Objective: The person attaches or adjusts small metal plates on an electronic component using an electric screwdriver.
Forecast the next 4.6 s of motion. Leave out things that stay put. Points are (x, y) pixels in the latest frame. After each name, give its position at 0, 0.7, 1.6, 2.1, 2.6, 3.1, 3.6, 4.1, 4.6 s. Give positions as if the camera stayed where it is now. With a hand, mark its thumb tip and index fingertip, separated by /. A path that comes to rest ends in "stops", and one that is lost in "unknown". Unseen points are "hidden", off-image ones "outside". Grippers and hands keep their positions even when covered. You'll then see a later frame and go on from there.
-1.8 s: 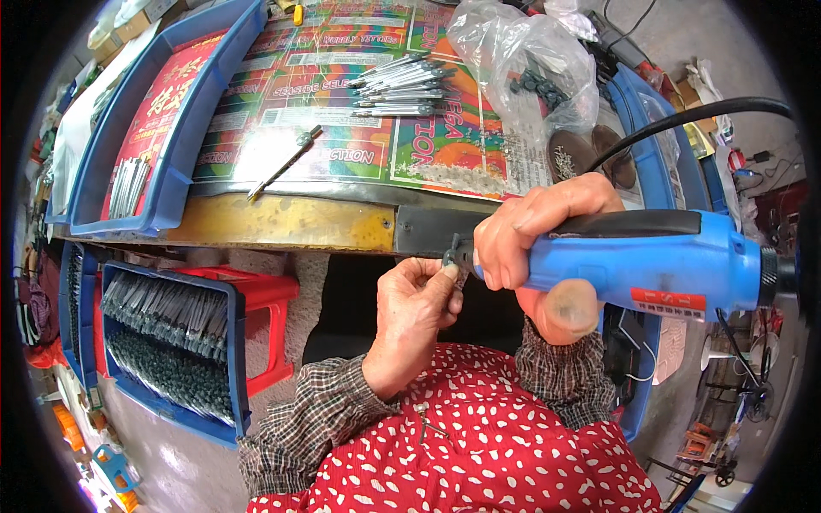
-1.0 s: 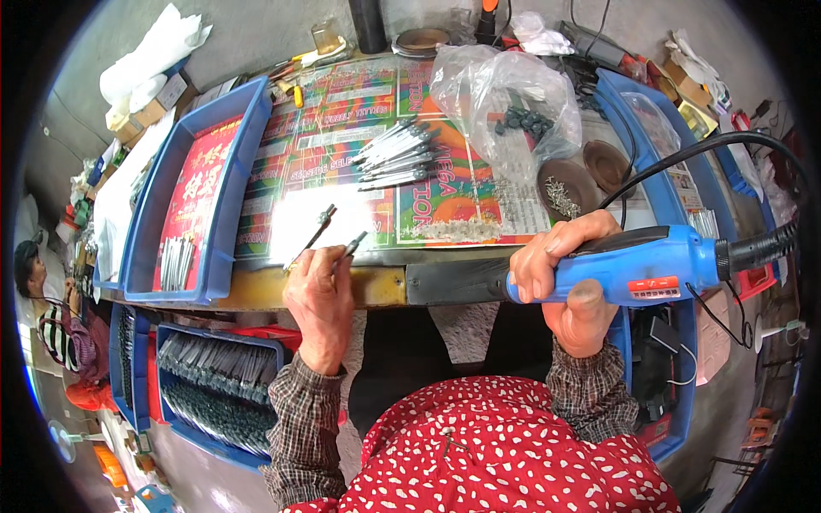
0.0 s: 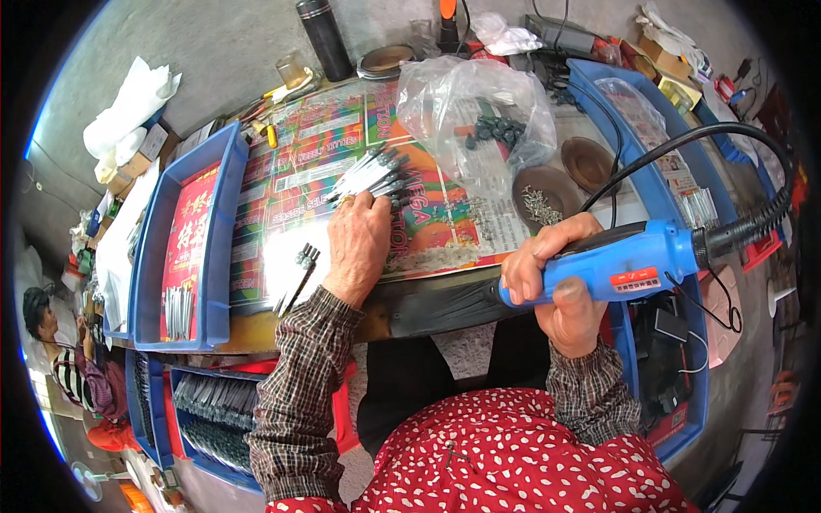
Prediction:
blue electric screwdriver: (605, 267) (591, 239) (585, 231) (588, 250) (587, 255) (590, 256) (601, 260) (592, 267) (598, 257)
metal rod with dark plastic head: hidden (380, 221) (433, 286) (438, 292) (437, 293) (438, 288) (422, 293) stops
left hand: (386, 215)/(382, 208) (389, 228)/(383, 217) (429, 293)/(433, 277) (433, 302)/(435, 290) (434, 298)/(434, 292) (430, 297)/(438, 276) (429, 301)/(439, 282) (433, 301)/(436, 284) unknown
right hand: (556, 287)/(550, 243) (530, 236)/(541, 210) (553, 228)/(543, 204) (606, 258)/(559, 213) (624, 266)/(555, 222) (615, 264)/(550, 224) (627, 268)/(565, 226) (612, 275)/(552, 230) (589, 256)/(563, 221)

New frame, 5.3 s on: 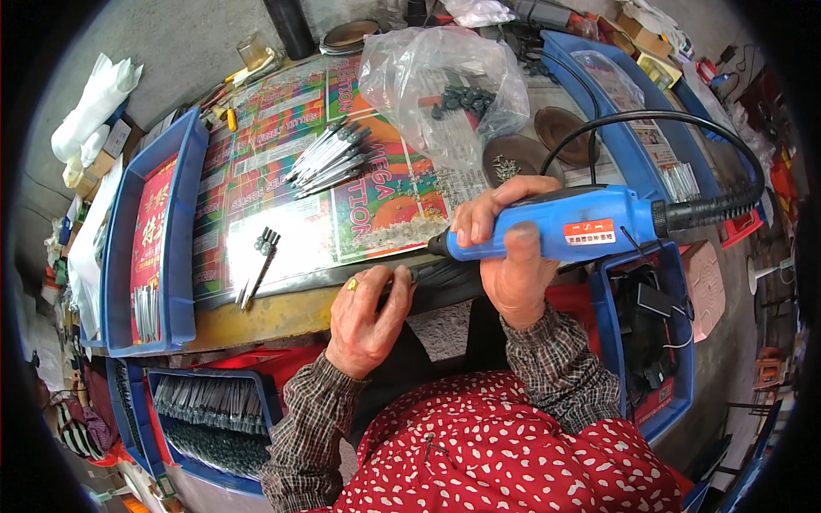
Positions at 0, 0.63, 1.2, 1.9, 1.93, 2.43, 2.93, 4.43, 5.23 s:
blue electric screwdriver: (562, 227) (576, 221) (582, 221) (578, 234) (577, 234) (578, 225) (564, 223) hidden (575, 236)
metal rod with dark plastic head: (391, 285) (389, 284) (408, 278) (409, 278) (410, 278) (388, 285) (394, 287) (408, 280) (408, 276)
right hand: (523, 226)/(504, 189) (561, 225)/(529, 186) (578, 224)/(539, 184) (609, 249)/(539, 193) (609, 249)/(539, 193) (602, 235)/(545, 190) (552, 227)/(514, 194) unknown

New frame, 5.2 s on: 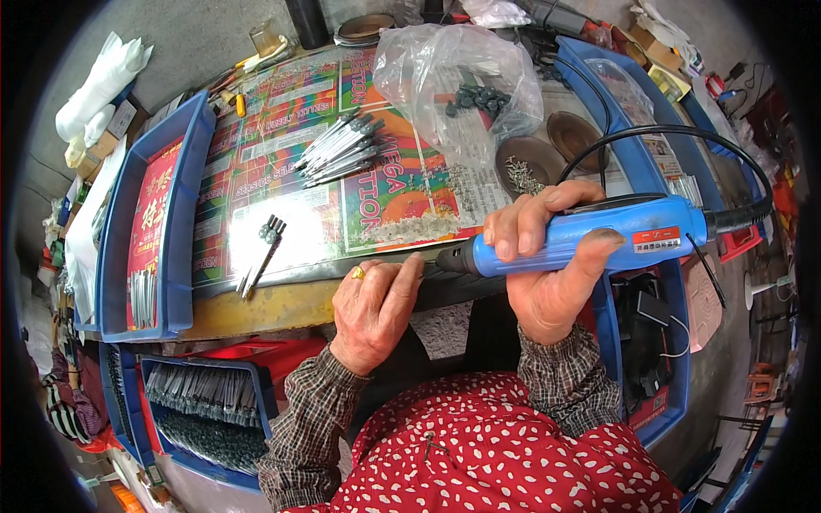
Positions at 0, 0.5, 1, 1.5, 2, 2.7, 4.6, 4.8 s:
blue electric screwdriver: (593, 239) (598, 237) (596, 236) (596, 233) (599, 236) (611, 250) (543, 327) (526, 321)
metal rod with dark plastic head: (416, 272) (412, 274) (413, 274) (412, 275) (416, 275) (406, 280) (420, 307) (420, 307)
left hand: (407, 277)/(413, 261) (410, 278)/(417, 268) (409, 280)/(414, 271) (404, 284)/(418, 266) (408, 279)/(413, 271) (405, 284)/(404, 265) (421, 314)/(426, 318) (421, 313)/(427, 318)
right hand: (620, 249)/(556, 195) (641, 247)/(564, 198) (637, 248)/(564, 199) (621, 243)/(561, 194) (620, 244)/(563, 192) (625, 258)/(576, 199) (518, 404)/(494, 286) (490, 416)/(437, 309)

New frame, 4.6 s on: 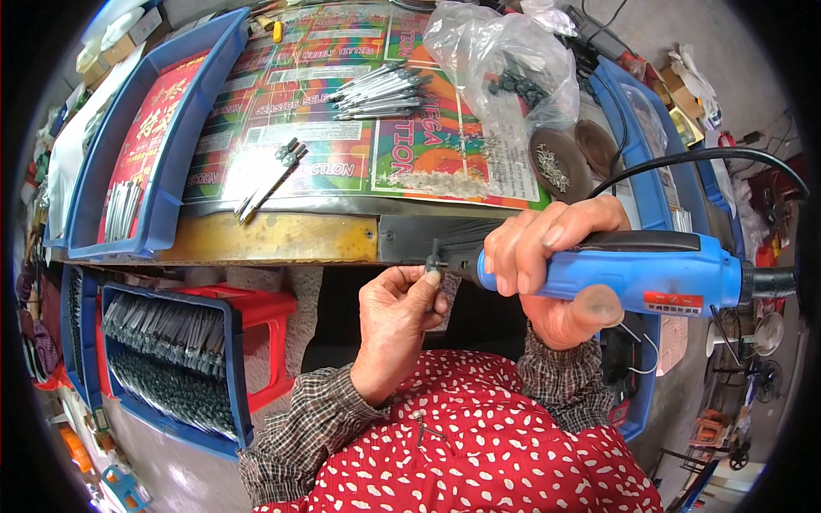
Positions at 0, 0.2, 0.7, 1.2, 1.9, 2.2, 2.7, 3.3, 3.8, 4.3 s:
blue electric screwdriver: (616, 269) (612, 255) (608, 237) (605, 250) (614, 260) (631, 263) (624, 236) (624, 230) (610, 231) (605, 222)
metal rod with dark plastic head: (266, 177) (266, 177) (266, 177) (266, 177) (266, 177) (266, 177) (266, 177) (280, 151) (287, 142) (203, 211)
metal rod with dark plastic head: (275, 186) (275, 186) (275, 186) (275, 186) (275, 186) (275, 186) (275, 186) (290, 162) (298, 144) (218, 206)
metal rod with dark plastic head: (434, 264) (435, 264) (435, 263) (435, 261) (435, 260) (431, 276) (275, 171) (282, 160) (298, 141) (221, 202)
left hand: (434, 271)/(437, 277) (436, 269)/(439, 277) (436, 269)/(438, 275) (436, 269)/(437, 275) (435, 267)/(438, 275) (436, 285)/(440, 280) (277, 179)/(262, 157) (289, 170)/(267, 155) (301, 151)/(287, 143) (226, 187)/(228, 175)
right hand: (587, 343)/(567, 230) (568, 352)/(514, 241) (559, 280)/(516, 201) (543, 311)/(503, 217) (500, 322)/(482, 216) (626, 314)/(559, 213) (594, 258)/(573, 200) (597, 241)/(571, 199) (624, 233)/(584, 191) (624, 214)/(582, 183)

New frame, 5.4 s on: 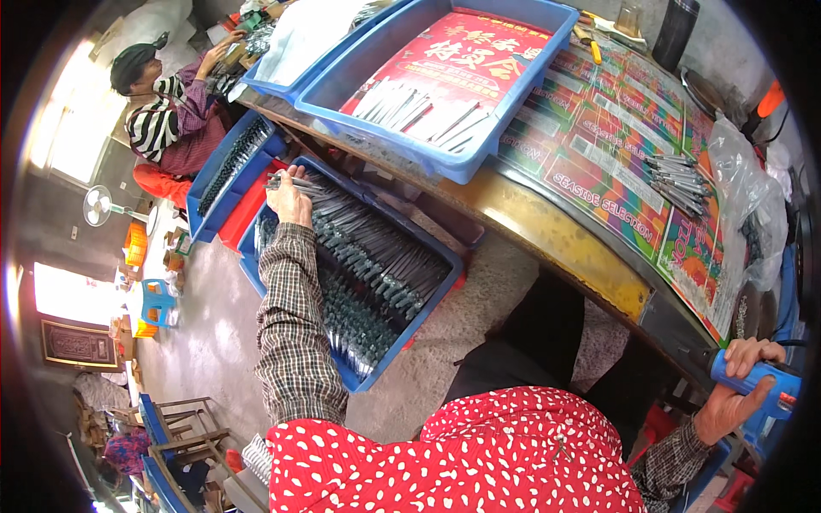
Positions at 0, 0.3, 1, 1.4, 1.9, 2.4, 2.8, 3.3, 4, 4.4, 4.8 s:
left hand: (282, 169)/(277, 170) (289, 166)/(284, 167) (297, 174)/(289, 170) (297, 190)/(298, 182) (308, 198)/(307, 197) (308, 200)/(308, 193) (329, 198)/(326, 191) (328, 180)/(330, 180) (337, 189)/(338, 184) (343, 188)/(346, 190) (344, 182)/(345, 184)
right hand: (766, 378)/(762, 350) (765, 381)/(760, 353) (762, 382)/(759, 354) (763, 385)/(760, 356) (759, 387)/(758, 360) (759, 394)/(758, 364) (758, 392)/(757, 365) (760, 390)/(757, 363) (760, 387)/(758, 358) (761, 385)/(759, 356) (762, 377)/(759, 354)

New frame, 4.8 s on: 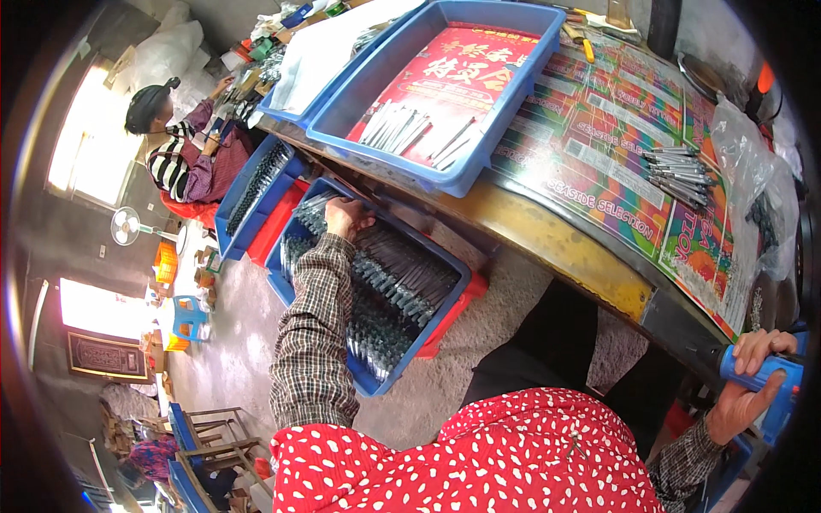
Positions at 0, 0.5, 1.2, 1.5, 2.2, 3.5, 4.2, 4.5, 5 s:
left hand: (360, 200)/(362, 202) (317, 203)/(315, 195) (302, 207)/(303, 202) (318, 209)/(319, 210) (327, 215)/(327, 214) (368, 220)/(355, 209) (332, 216)/(329, 218) (320, 221)/(317, 220) (310, 220)/(312, 220)

